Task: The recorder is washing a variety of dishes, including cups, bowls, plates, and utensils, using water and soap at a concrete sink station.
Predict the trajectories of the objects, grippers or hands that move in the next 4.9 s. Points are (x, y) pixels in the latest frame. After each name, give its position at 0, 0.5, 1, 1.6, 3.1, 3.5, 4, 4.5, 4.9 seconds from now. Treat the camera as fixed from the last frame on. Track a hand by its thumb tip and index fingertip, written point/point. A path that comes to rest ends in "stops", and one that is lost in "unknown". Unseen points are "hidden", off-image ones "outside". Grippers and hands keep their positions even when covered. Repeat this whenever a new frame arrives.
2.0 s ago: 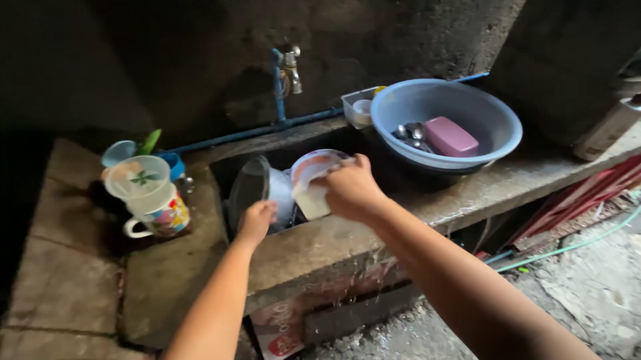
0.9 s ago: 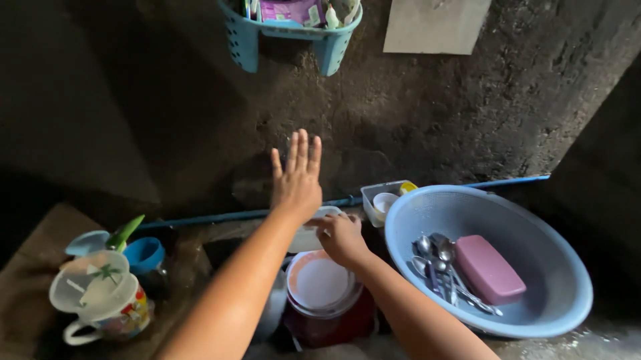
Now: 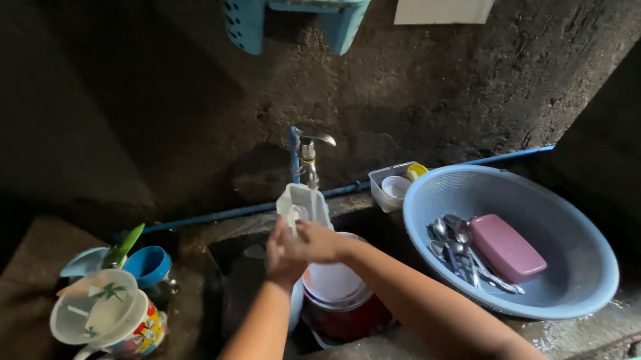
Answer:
clear rectangular plastic container: (303, 212) (311, 222) (315, 230) (331, 229) (469, 241) stops
chrome faucet lever: (320, 138) (320, 138) (320, 138) (329, 141) (315, 151) (315, 151) (315, 151) (315, 151) (329, 145)
translucent plastic cup with leaf print: (97, 308) (97, 308) (97, 308) (97, 308) (97, 308) (97, 308) (112, 302) (248, 211) (289, 212)
left hand: (276, 220)/(302, 215) (292, 216)/(316, 218) (295, 209)/(307, 230) (308, 213)/(313, 220) (267, 244)/(267, 234) (185, 311)/(188, 300) (191, 321)/(192, 308) (226, 245)/(224, 230) (260, 219)/(275, 215)
right hand: (287, 246)/(292, 234) (308, 226)/(306, 226) (325, 220)/(328, 202) (343, 163)/(345, 139) (306, 245)/(303, 221) (207, 322)/(194, 294) (146, 326)/(132, 313) (278, 231)/(278, 226) (328, 157)/(342, 130)

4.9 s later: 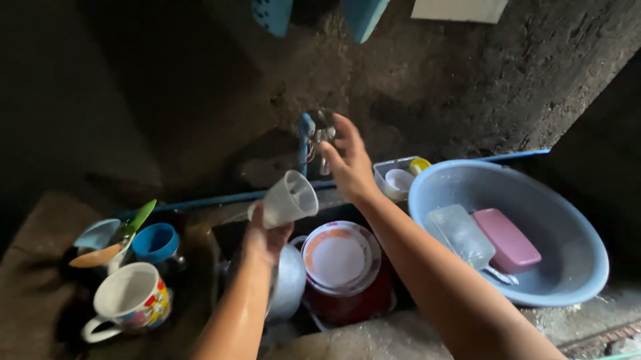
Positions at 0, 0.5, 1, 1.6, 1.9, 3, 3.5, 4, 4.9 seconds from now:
translucent plastic cup with leaf print: (285, 201) (303, 197) (315, 194) (324, 197) (322, 203) (307, 206) (278, 264) (290, 216) (308, 210)
steel pot: (275, 281) (275, 281) (269, 273) (261, 247) (262, 267) stops
left hand: (257, 205)/(272, 202) (274, 202)/(293, 201) (297, 267)/(264, 241) (295, 285)/(295, 289) (284, 310)/(283, 306) (289, 248)/(267, 221) (270, 238)/(281, 251) (275, 210)/(265, 210) (285, 194)/(302, 206)
right hand: (325, 144)/(340, 117) (328, 171)/(332, 158) (312, 208)/(326, 177) (319, 209)/(328, 181) (315, 218)/(324, 187) (308, 225)/(309, 182) (289, 222)/(281, 234) (303, 217)/(304, 217) (304, 231)/(295, 219)

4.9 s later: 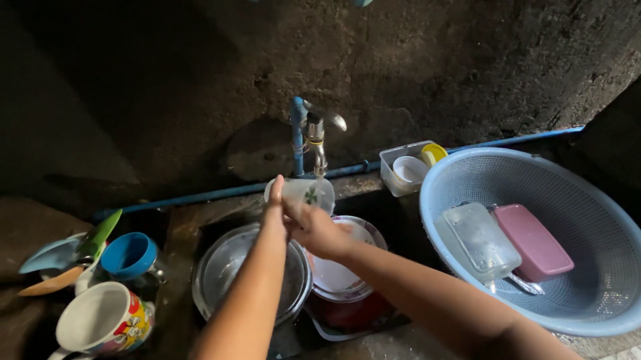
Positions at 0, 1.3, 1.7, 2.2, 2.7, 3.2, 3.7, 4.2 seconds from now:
translucent plastic cup with leaf print: (302, 197) (300, 203) (301, 198) (306, 201) (301, 216) (327, 238) (308, 203) (303, 211)
left hand: (278, 179)/(297, 191) (275, 186)/(290, 192) (274, 192)/(297, 199) (275, 196)/(305, 196) (259, 223)/(264, 228) (272, 214)/(294, 213) (275, 203)/(283, 207) (272, 212)/(284, 216)
right hand: (298, 222)/(288, 209) (300, 230)/(287, 214) (298, 209)/(297, 208) (299, 221)/(302, 211) (310, 237)/(296, 229) (292, 226)/(297, 222) (319, 184)/(306, 177) (316, 183)/(305, 180)

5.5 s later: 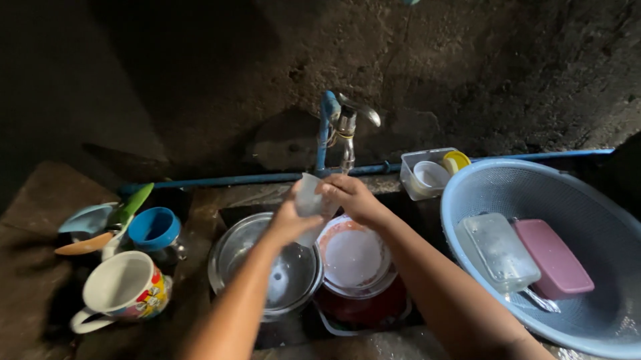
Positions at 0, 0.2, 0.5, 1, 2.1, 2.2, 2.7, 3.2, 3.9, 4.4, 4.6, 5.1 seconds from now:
translucent plastic cup with leaf print: (311, 205) (315, 199) (327, 194) (330, 219) (306, 206) (309, 204) (337, 212) (334, 205) (325, 213) (385, 190) (465, 173) (537, 211)
left hand: (324, 221)/(309, 184) (328, 228)/(303, 180) (312, 217)/(293, 198) (309, 194)/(322, 200) (288, 193)/(306, 199) (284, 191)/(300, 198) (285, 226)/(293, 226) (286, 226)/(294, 225) (283, 205)/(305, 204) (348, 173)/(371, 180) (405, 186)/(415, 190) (354, 209)/(356, 200)
right hand: (321, 192)/(318, 195) (320, 188)/(321, 198) (329, 204)/(326, 190) (306, 217)/(304, 211) (321, 221)/(314, 220) (324, 228)/(313, 218) (342, 219)/(332, 212) (339, 220)/(325, 210) (347, 203)/(333, 206) (418, 194)/(415, 187) (495, 177)/(501, 167) (470, 175)/(482, 155)

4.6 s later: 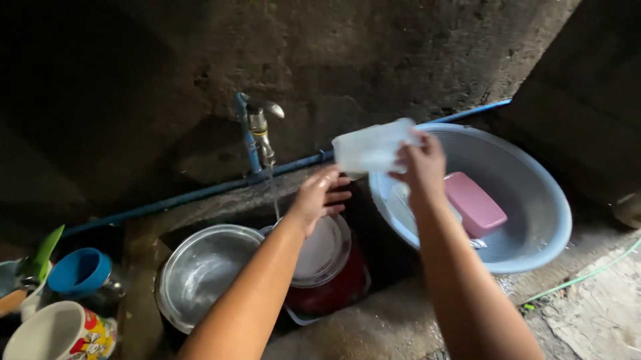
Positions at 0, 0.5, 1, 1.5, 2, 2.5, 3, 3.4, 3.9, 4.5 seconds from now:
translucent plastic cup with leaf print: (375, 147) (435, 170) stops
colorful cartoon mug: (62, 336) (62, 336) (42, 329) (190, 285) (270, 208) (270, 215) (271, 201) (273, 205) (262, 199) (290, 197)
left hand: (328, 171)/(341, 172) (288, 203)/(289, 194) (111, 309)/(83, 312) (192, 285)/(185, 270) (246, 196)/(261, 189) (254, 201)/(273, 209) (247, 194)/(271, 206) (252, 198)/(279, 202) (233, 195)/(267, 194) (281, 191)/(279, 187)
right hand: (403, 145)/(407, 134) (379, 148)/(385, 128) (242, 215)/(233, 208) (270, 176)/(253, 189) (286, 175)/(274, 189) (275, 224)/(277, 226) (271, 226)/(271, 221) (274, 242)/(264, 221) (273, 217)/(267, 209) (315, 178)/(294, 187)

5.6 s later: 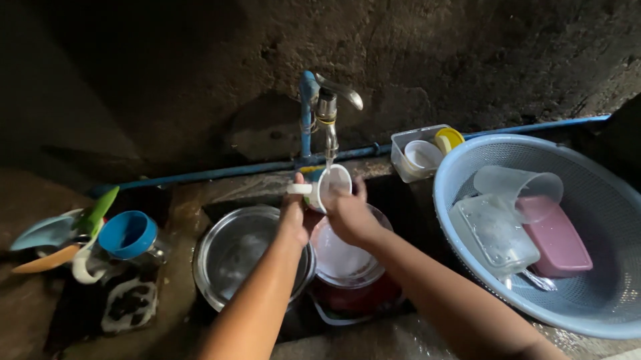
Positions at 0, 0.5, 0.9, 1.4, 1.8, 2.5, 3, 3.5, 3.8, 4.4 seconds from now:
colorful cartoon mug: (324, 188) (314, 179) (313, 184) (311, 186) (308, 192) (315, 202) (310, 203) (308, 199) (289, 197) (314, 199)
left hand: (295, 175)/(317, 183) (282, 177)/(306, 178) (294, 179)/(303, 181) (288, 174)/(296, 180) (280, 175)/(307, 182) (290, 190)/(316, 196) (282, 203)/(308, 196) (302, 215)/(315, 221) (280, 205)/(292, 204) (300, 196)/(299, 189)
right hand: (324, 212)/(314, 203) (300, 201)/(294, 196) (304, 207)/(298, 199) (298, 210)/(296, 200) (300, 221)/(302, 215) (314, 233)/(305, 204) (305, 235)/(318, 217) (307, 224)/(318, 169) (294, 220)/(264, 196) (322, 182)/(319, 174)

